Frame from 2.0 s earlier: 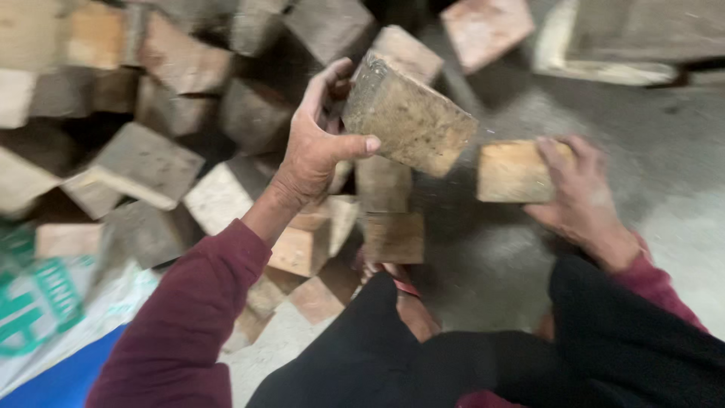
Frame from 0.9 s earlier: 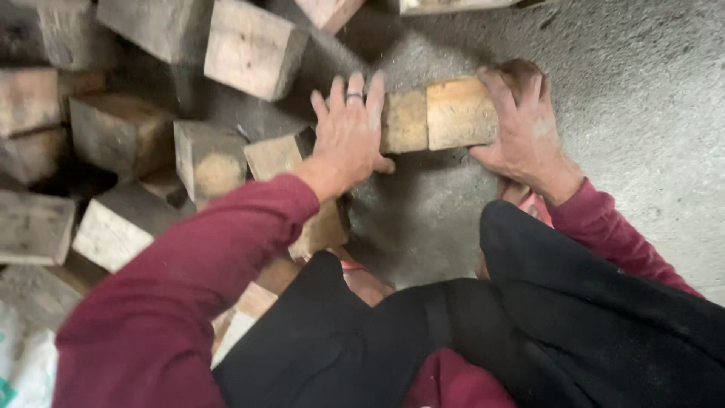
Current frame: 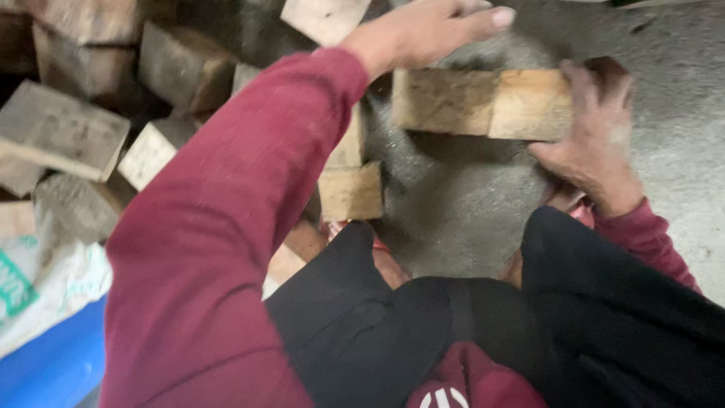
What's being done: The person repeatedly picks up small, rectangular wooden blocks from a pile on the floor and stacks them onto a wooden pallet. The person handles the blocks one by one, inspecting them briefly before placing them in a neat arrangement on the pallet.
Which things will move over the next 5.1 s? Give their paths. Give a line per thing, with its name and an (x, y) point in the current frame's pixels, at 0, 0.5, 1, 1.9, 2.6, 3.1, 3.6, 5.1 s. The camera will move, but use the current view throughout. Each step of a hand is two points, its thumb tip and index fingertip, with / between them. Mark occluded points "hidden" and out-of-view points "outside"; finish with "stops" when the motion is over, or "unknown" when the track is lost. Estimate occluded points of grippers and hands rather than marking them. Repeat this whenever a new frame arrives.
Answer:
wooden block with orange face and hole: (445, 102) (447, 99) (434, 91) (437, 109) (709, 131) outside outside outside
pale yellow wooden block: (539, 104) (539, 108) (537, 106) (525, 107) (530, 110) (534, 113) (534, 111) outside
left hand: (504, 34)/(487, 16) (437, 134)/(482, 43) (432, 55)/(447, 42) (446, 144)/(463, 77) (641, 197)/outside outside outside outside
right hand: (535, 148)/(570, 72) (536, 142)/(567, 66) (529, 146)/(565, 71) (527, 142)/(547, 66) (534, 149)/(552, 72) (528, 140)/(573, 55) (530, 139)/(571, 60) outside

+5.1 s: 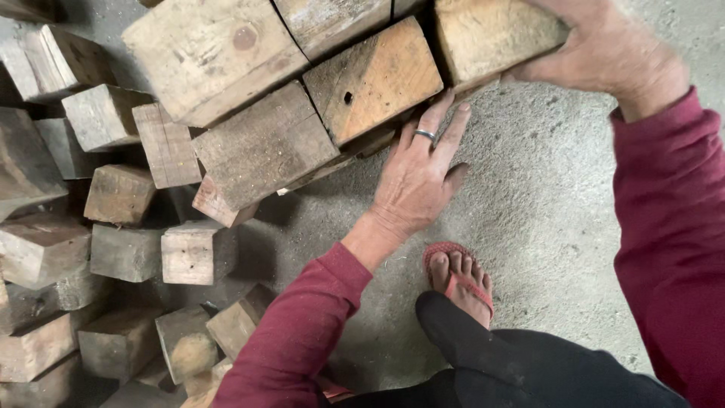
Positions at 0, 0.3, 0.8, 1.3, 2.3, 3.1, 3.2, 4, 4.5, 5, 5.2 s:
pale yellow wooden block: (498, 34) (485, 41) hidden hidden hidden hidden hidden hidden hidden hidden hidden
dark-grained weathered wooden block: (241, 321) (241, 321) (241, 321) (241, 321) (250, 328) (275, 304) (273, 306) (280, 302) (275, 319) stops
tan wooden block with small nail holes: (281, 360) (281, 360) (281, 360) (276, 368) (341, 259) (314, 284) (310, 286) (305, 291) (301, 296) (293, 307) (292, 307)
left hand: (465, 172)/(463, 105) (460, 173)/(455, 110) (292, 248)/(286, 248) (256, 353)/(240, 336) (250, 345)/(241, 285) (282, 337)/(254, 291) (286, 336)/(253, 290) (288, 326)/(254, 289) (271, 333)/(242, 299) (281, 339)/(246, 301) (284, 340)/(246, 301)
right hand: (512, 84)/(507, 1) (494, 82)/(490, 21) (408, 248)/(397, 222) (297, 382)/(253, 345) (366, 284)/(335, 233) (348, 304)/(301, 266) (345, 308)/(300, 267) (343, 302)/(298, 268) (342, 301)/(295, 269) (341, 314)/(295, 274) (331, 296)/(295, 260)

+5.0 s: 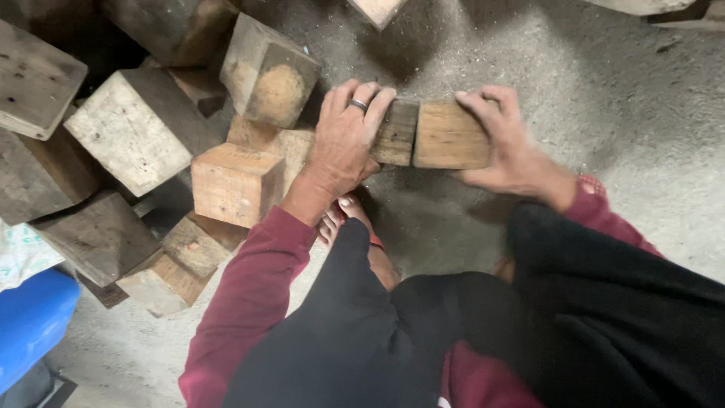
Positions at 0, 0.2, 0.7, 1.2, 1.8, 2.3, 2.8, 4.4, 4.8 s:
dark-grained weathered wooden block: (385, 133) (387, 128) (390, 126) (376, 130) (351, 123) stops
tan wooden block with small nail holes: (452, 135) (457, 133) (450, 129) (430, 121) stops
pale wooden cube with nail holes: (377, 10) (377, 10) (377, 10) (377, 10) (526, 66) (498, 110) (496, 118) (318, 6) (318, 6)
pinkish wooden block with reddish stain: hidden hidden hidden hidden hidden hidden hidden outside (489, 123)
left hand: (377, 158)/(391, 86) (379, 162)/(392, 86) (389, 157)/(394, 76) (407, 170)/(433, 95) (398, 170)/(409, 88) stops
right hand: (465, 178)/(462, 98) (471, 153)/(479, 81) (437, 164)/(457, 92) (389, 41)/outside (537, 122)/(566, 31) (499, 159)/(478, 95) (496, 124)/(504, 98) (497, 36)/outside (486, 156)/(492, 96)

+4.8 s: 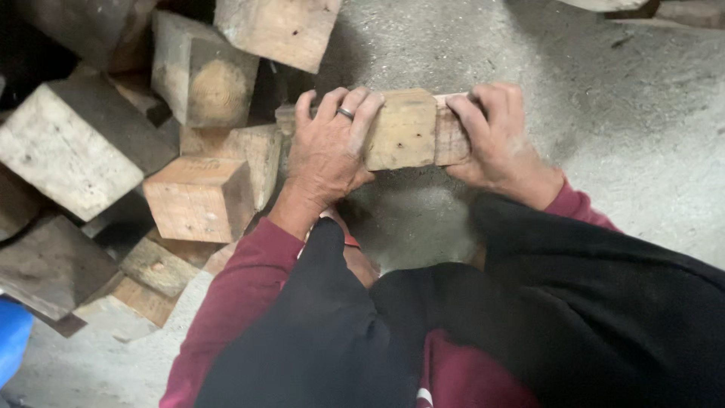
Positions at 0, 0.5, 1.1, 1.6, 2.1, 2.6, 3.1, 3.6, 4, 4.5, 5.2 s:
dark-grained weathered wooden block: (319, 130) (323, 129) (350, 136) (541, 71) (558, 34) (607, 61) (691, 81) (695, 71) hidden hidden hidden
tan wooden block with small nail holes: (400, 129) (411, 135) (433, 133) (622, 91) (643, 58) (681, 77) outside outside hidden hidden hidden
pinkish wooden block with reddish stain: (459, 129) (462, 130) (470, 128) (644, 111) (668, 83) (690, 125) outside outside (508, 106) (399, 84) (420, 164)
left hand: (374, 178)/(380, 97) (370, 179)/(387, 88) (324, 172)/(320, 98) (483, 101)/(528, 23) (519, 79)/outside (560, 105)/outside (653, 121)/(616, 52) (576, 113)/(570, 66) (452, 131)/(452, 86) (151, 54)/outside outside
right hand: (456, 162)/(461, 104) (449, 165)/(454, 99) (476, 166)/(511, 94) (627, 148)/(677, 102) (636, 121)/outside (668, 150)/outside outside (721, 204)/outside (521, 153)/(555, 69) (420, 119)/(417, 36) (407, 200)/(433, 129)

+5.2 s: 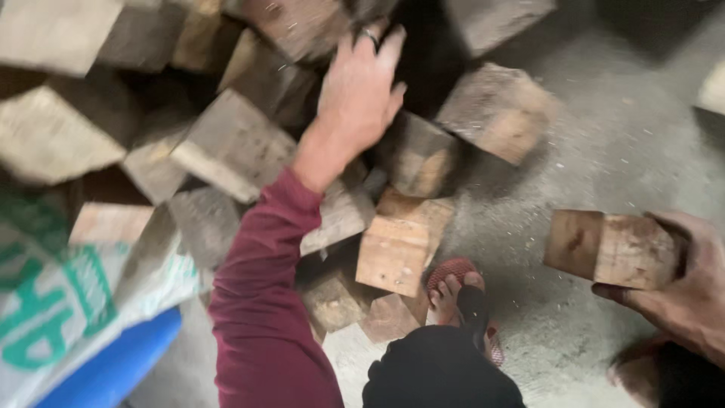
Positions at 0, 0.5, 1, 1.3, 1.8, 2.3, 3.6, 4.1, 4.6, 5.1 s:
pinkish wooden block with reddish stain: (617, 249) (602, 194) (614, 189) (664, 205) (657, 218) (641, 226) (644, 220) (640, 220) (634, 229) (639, 214)
light peach wooden block: hidden hidden outside (696, 178) (617, 207) (590, 225) (604, 206) (602, 213) (573, 205) (593, 199)
left hand: (409, 97)/(406, 28) (563, 18)/outside outside (628, 214)/(695, 120) (578, 236)/(637, 180) (585, 243)/(612, 161) (576, 240)/(603, 169) (586, 245)/(594, 180) (565, 206)/(538, 181) (558, 233)/(589, 168)
right hand: (600, 283)/(633, 218) (586, 229)/(643, 168) (606, 231)/(652, 167) (650, 235)/(707, 181) (629, 249)/(694, 198) (618, 255)/(682, 205) (632, 250)/(687, 200) (623, 251)/(680, 202) (619, 255)/(678, 203) (616, 246)/(681, 193)

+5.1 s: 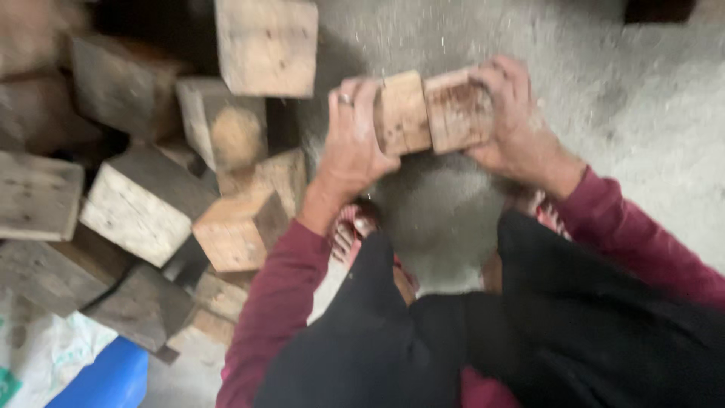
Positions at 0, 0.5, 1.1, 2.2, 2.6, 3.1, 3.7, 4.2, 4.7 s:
pinkish wooden block with reddish stain: (460, 110) (450, 129) (421, 124) (483, 117) (480, 110) (505, 126) (532, 127) (545, 123) (543, 119)
light peach wooden block: (397, 113) (323, 163) (306, 156) (306, 156) (306, 156) (306, 156) (306, 156) hidden hidden
grey-beige wooden block: hidden hidden hidden (410, 104) (414, 113) (435, 113) (573, 12) outside outside
left hand: (394, 157)/(379, 82) (328, 177)/(301, 123) outside (393, 143)/(397, 59) (392, 153)/(400, 68) (418, 151)/(419, 62) (539, 65)/outside (584, 54)/outside (547, 46)/outside
right hand: (460, 149)/(477, 76) (442, 173)/(469, 95) (437, 158)/(434, 89) (483, 144)/(509, 76) (487, 143)/(506, 76) (521, 159)/(543, 90) (540, 163)/(569, 97) (541, 158)/(578, 92) (543, 162)/(575, 94)

